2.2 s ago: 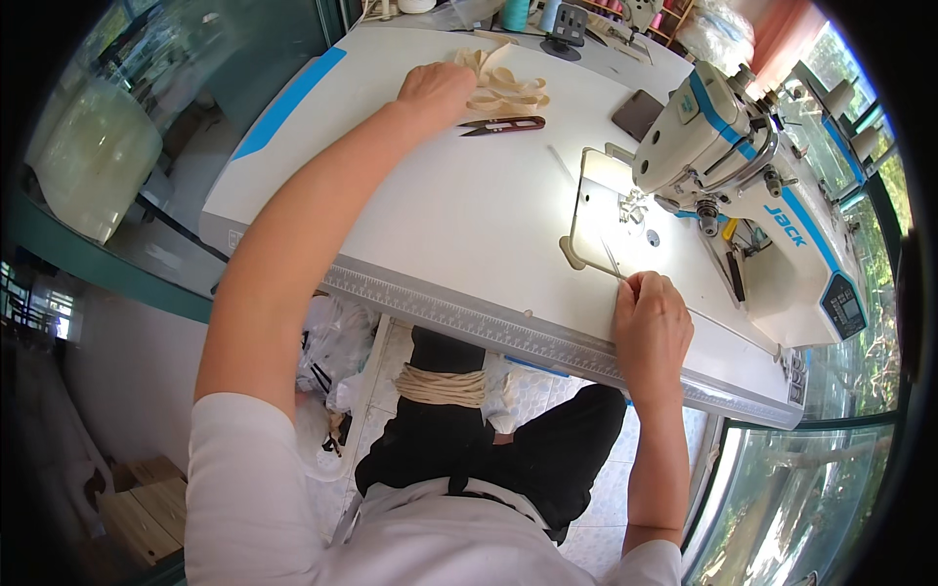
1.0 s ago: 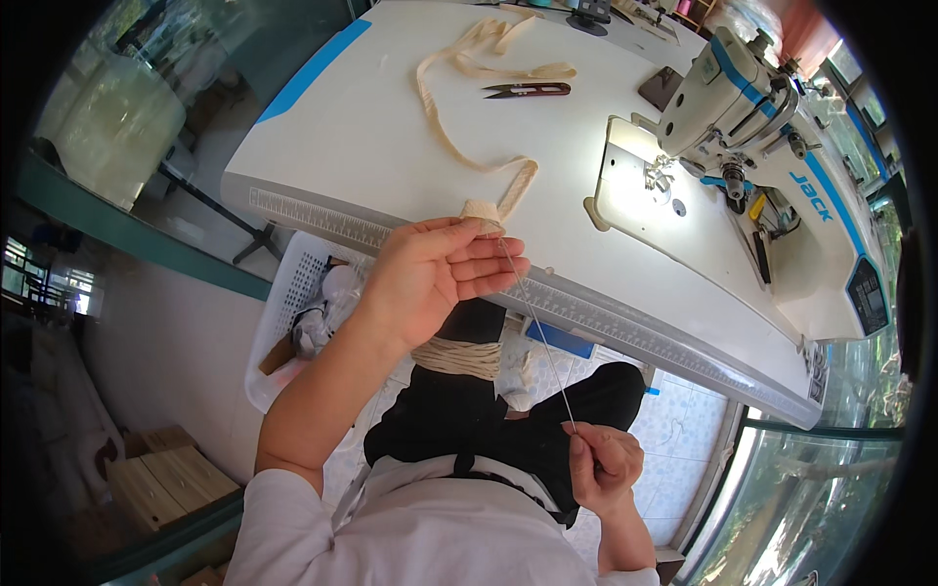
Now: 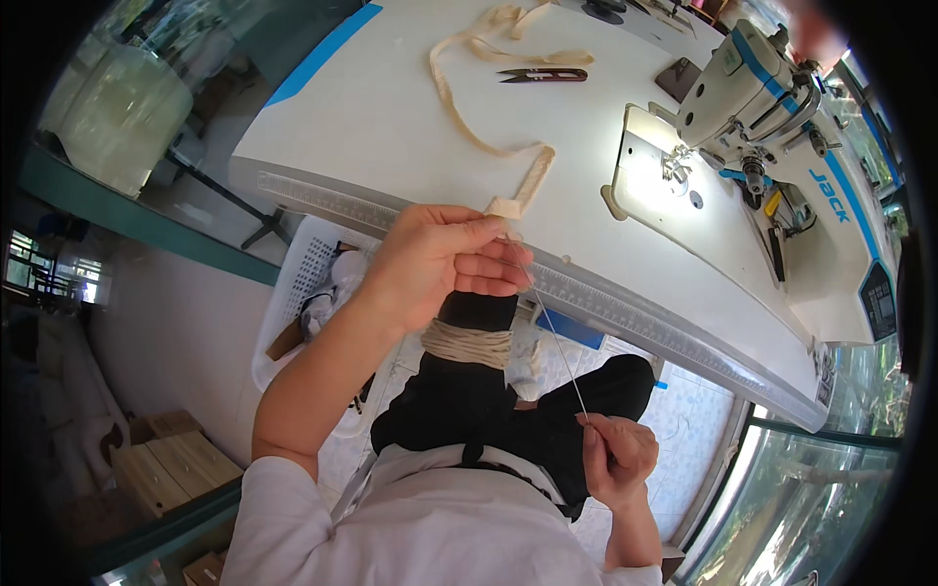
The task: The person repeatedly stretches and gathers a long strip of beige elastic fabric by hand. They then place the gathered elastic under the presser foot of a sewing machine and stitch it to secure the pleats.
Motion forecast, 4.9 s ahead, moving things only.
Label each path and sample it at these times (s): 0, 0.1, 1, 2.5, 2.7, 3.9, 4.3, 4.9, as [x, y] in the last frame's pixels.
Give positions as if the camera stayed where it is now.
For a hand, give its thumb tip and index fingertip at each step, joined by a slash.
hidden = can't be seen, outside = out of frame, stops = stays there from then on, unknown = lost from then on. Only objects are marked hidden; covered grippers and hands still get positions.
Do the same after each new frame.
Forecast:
beige fabric strip: [476, 142] [477, 143] [421, 253] [508, 357] [493, 359] [498, 358] [488, 368] [498, 397]
beige fabric strip: [528, 56] [528, 56] [528, 56] [511, 143] [513, 146] [545, 48] stops
dark red thread snips: [545, 75] [545, 75] [545, 75] [545, 75] [546, 76] [515, 268] [589, 115] [589, 115]
thin metal loop turner rod: [554, 334] [554, 335] [456, 361] [506, 364] [492, 366] [496, 365] [487, 374] [498, 397]
left hand: [495, 218]/[515, 233] [496, 218]/[516, 236] [480, 436]/[480, 440] [513, 370]/[515, 383] [499, 371]/[507, 371] [495, 380]/[502, 385] [493, 386]/[500, 389] [507, 333]/[517, 326]
right hand: [593, 429]/[586, 424] [595, 425]/[587, 420] [492, 371]/[475, 372] [623, 330]/[623, 328] [581, 114]/[574, 102] [541, 282]/[539, 252] [543, 259]/[545, 251] [499, 362]/[485, 362]

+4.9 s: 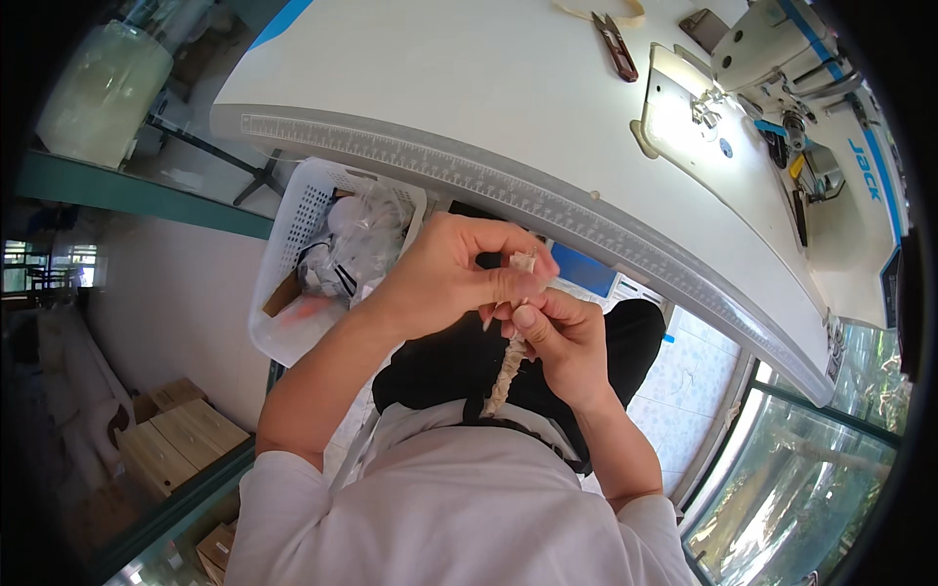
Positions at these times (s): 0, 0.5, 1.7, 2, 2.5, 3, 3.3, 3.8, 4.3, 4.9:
beige fabric strip: [514, 349] [495, 280] [477, 279] [481, 279] [478, 286] [472, 287] [486, 300] [524, 281] [505, 299] [519, 321]
thin metal loop turner rod: [514, 349] [495, 280] [477, 279] [481, 279] [478, 286] [472, 287] [486, 300] [524, 281] [517, 306] [526, 331]
left hand: [525, 277]/[535, 269] [466, 179]/[472, 201] [432, 154]/[458, 140] [433, 154]/[459, 138] [448, 166]/[466, 143] [435, 165]/[453, 144] [418, 163]/[428, 143] [485, 569]/[509, 552] [452, 178]/[456, 192] [342, 162]/[347, 163]
right hand: [516, 310]/[499, 310] [514, 363]/[522, 351] [502, 383]/[506, 412] [505, 381]/[511, 410] [501, 383]/[504, 414] [503, 385]/[508, 416] [538, 392]/[545, 425] [571, 398]/[573, 431] [565, 407]/[570, 438] [588, 410]/[594, 441]

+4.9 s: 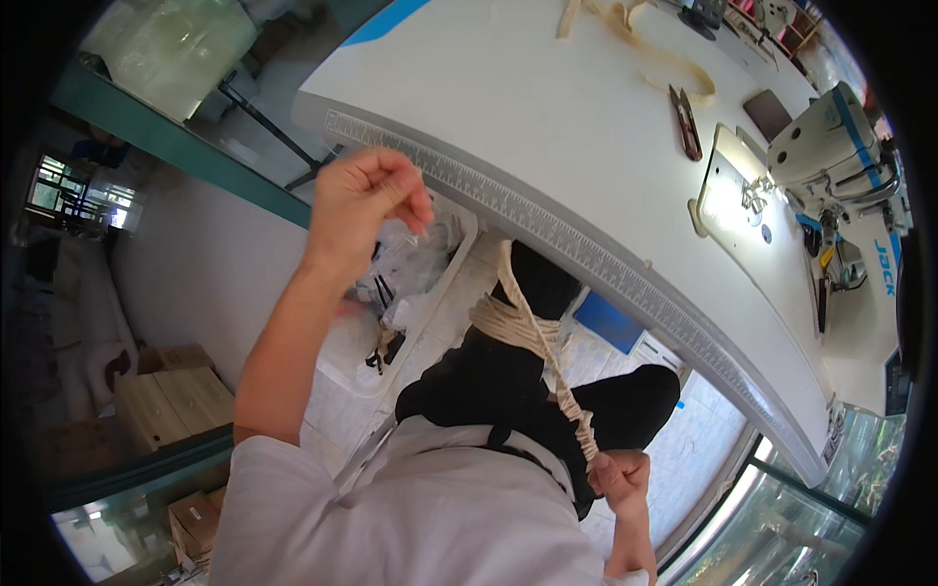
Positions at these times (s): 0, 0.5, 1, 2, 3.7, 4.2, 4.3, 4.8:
beige fabric strip: [551, 363] [529, 376] [546, 386] [507, 364] [609, 377] [635, 412] [636, 416] [634, 407]
thin metal loop turner rod: [555, 374] [544, 387] [562, 395] [610, 431] hidden hidden hidden hidden
left hand: [431, 183]/[434, 184] [441, 299]/[444, 297] [469, 344]/[477, 339] [419, 308]/[422, 308] [586, 402]/[584, 413] [628, 415]/[611, 439] [628, 421]/[608, 442] [630, 411]/[615, 434]
right hand: [599, 456]/[597, 487] [625, 442]/[615, 477] [632, 429]/[633, 464] [663, 455]/[670, 487] [737, 279]/[738, 291] [660, 396]/[631, 397] [661, 400]/[638, 400] [653, 396]/[630, 386]

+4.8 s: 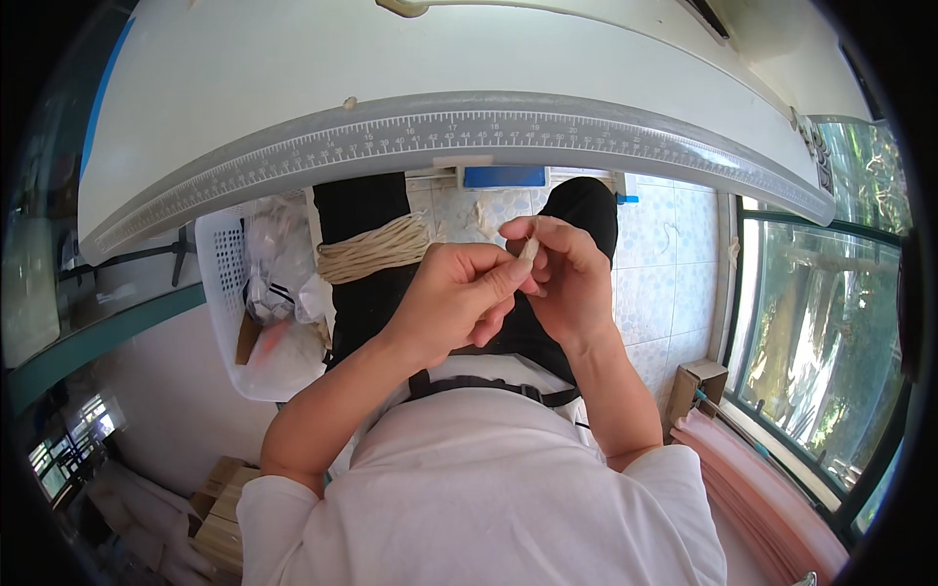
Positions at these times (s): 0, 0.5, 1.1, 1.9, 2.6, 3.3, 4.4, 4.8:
beige fabric strip: [528, 255] [521, 255] [525, 264] [541, 275] [577, 308] [459, 298] [483, 306] [326, 276]
left hand: [521, 264]/[527, 299] [505, 274]/[512, 309] [502, 301]/[496, 334] [460, 305]/[477, 280] [502, 331]/[492, 343] [434, 307]/[444, 322] [408, 319]/[419, 319] [177, 320]/[177, 312]
right hand: [546, 227]/[508, 233] [578, 187]/[543, 202] [557, 193]/[548, 182] [648, 205]/[649, 194] [700, 254]/[697, 245] [501, 296]/[490, 277] [598, 296]/[591, 305] [419, 290]/[405, 277]

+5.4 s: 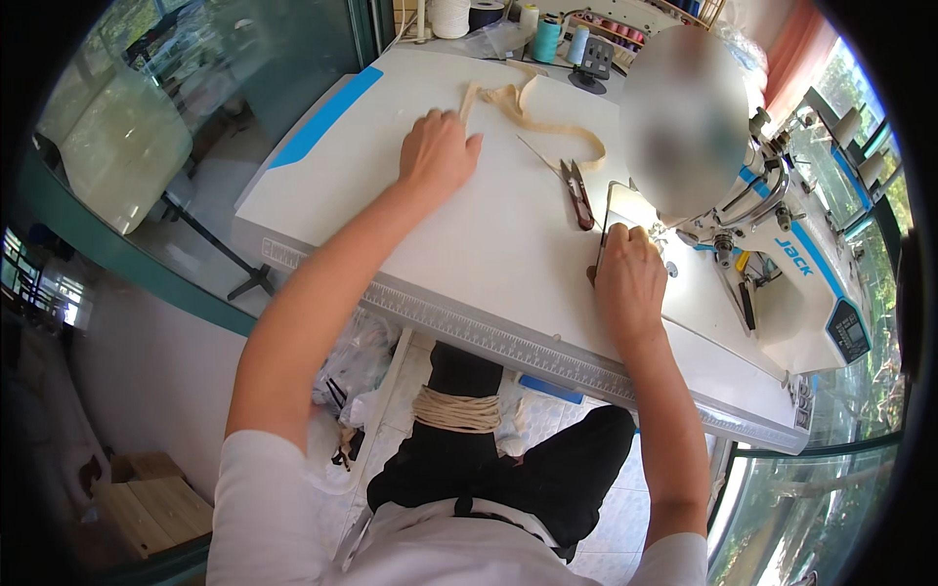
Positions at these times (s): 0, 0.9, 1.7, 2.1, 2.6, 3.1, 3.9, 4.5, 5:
beige fabric strip: [550, 127] [529, 188] [524, 192] [521, 194] [537, 291] [504, 304] [454, 342] [476, 374] [459, 428]
dark red thread snips: [579, 196] [579, 196] [579, 196] [579, 196] [579, 196] [579, 196] [529, 252] [710, 354] [710, 354]
thin metal loop turner rod: [564, 173] [548, 406] [545, 398] [539, 394] [516, 415] [482, 394] [438, 412] [461, 436] [458, 445]
left hand: [466, 143]/[452, 138] [513, 283]/[529, 269] [503, 282]/[515, 271] [496, 281]/[507, 270] [518, 420]/[525, 413] [471, 469]/[476, 462] [450, 458]/[451, 463] [463, 480]/[455, 485] [459, 426]/[463, 423]
right hand: [611, 256]/[617, 254] [574, 489]/[574, 473] [575, 490]/[574, 475] [572, 488]/[571, 474] [506, 473]/[501, 460] [491, 391]/[484, 396] [571, 263]/[558, 242] [609, 408]/[608, 397] [449, 476]/[443, 476]

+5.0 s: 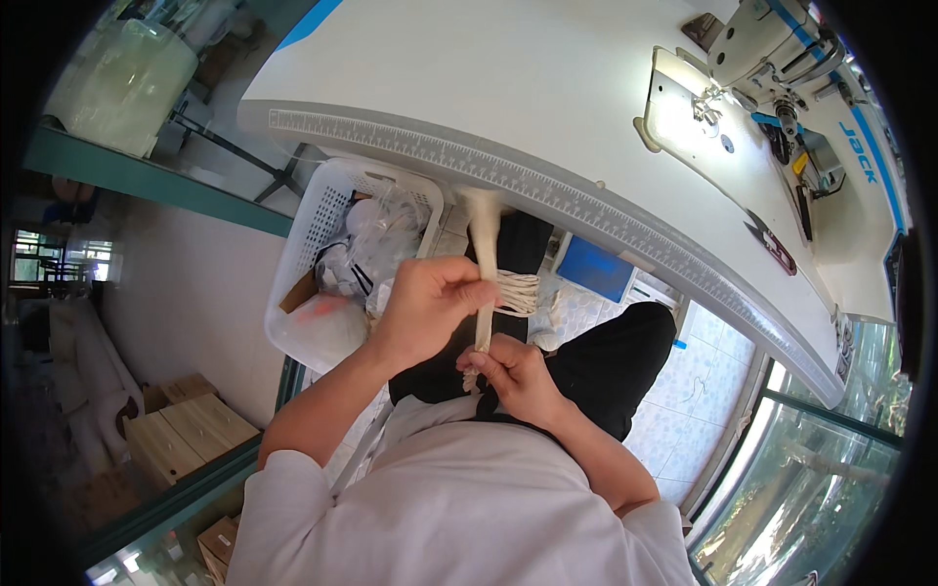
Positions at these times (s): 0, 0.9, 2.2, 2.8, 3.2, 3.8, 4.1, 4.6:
beige fabric strip: [485, 300] [495, 319] [492, 267] [490, 262] [489, 269] [485, 270] [505, 273] [499, 272]
thin metal loop turner rod: [484, 322] [494, 330] [492, 267] [490, 262] [489, 269] [485, 270] [511, 270] [514, 286]
left hand: [485, 297]/[490, 295] [500, 295]/[521, 281] [441, 135]/[462, 136] [442, 131]/[471, 104] [465, 145]/[475, 108] [434, 139]/[438, 102] [454, 137]/[470, 132] [450, 146]/[455, 163]
right hand: [472, 359]/[467, 360] [487, 325]/[471, 337] [507, 361]/[512, 390] [511, 371]/[511, 412] [509, 374]/[511, 416] [532, 381]/[531, 421] [554, 382]/[550, 421] [561, 389]/[567, 433]

